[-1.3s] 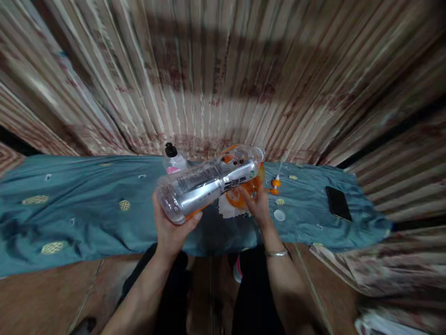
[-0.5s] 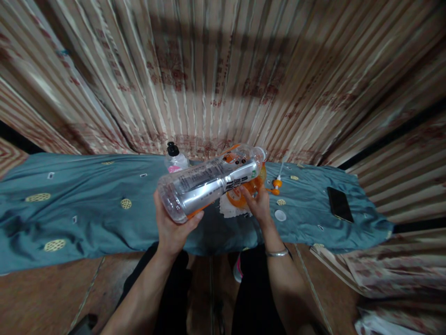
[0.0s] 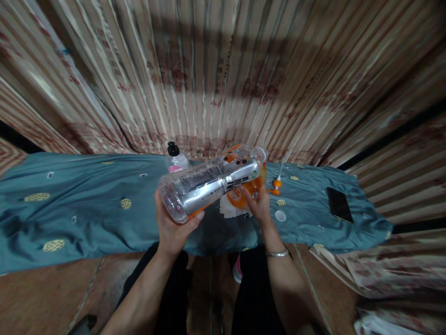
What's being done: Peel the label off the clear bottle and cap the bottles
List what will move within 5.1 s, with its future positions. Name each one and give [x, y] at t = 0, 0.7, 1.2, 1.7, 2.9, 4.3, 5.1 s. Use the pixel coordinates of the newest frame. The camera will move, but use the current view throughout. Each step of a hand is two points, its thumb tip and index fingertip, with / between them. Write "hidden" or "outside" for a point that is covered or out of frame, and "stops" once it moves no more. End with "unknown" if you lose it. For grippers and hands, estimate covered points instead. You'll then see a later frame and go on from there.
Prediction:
left hand: [204, 209]/[179, 191] [204, 209]/[175, 183] [204, 209]/[177, 184] [204, 210]/[177, 184] [204, 210]/[175, 181] [205, 211]/[170, 179] [206, 211]/[171, 181]

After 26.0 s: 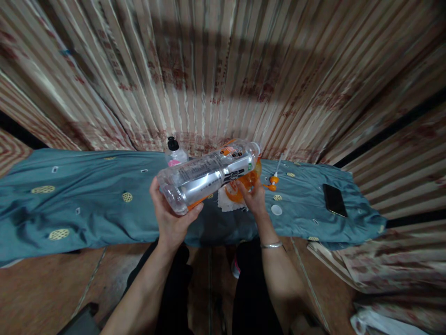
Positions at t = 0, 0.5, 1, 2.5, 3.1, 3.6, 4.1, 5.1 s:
clear plastic bottle with silver and orange label: [207, 175] [207, 175] [207, 175] [207, 175] [207, 175] [208, 175] [210, 176] [200, 165]
left hand: [203, 204]/[165, 174] [202, 204]/[165, 175] [203, 204]/[165, 174] [203, 204]/[165, 172] [203, 205]/[166, 172] [202, 203]/[167, 175] [205, 207]/[166, 174] [179, 190]/[188, 186]

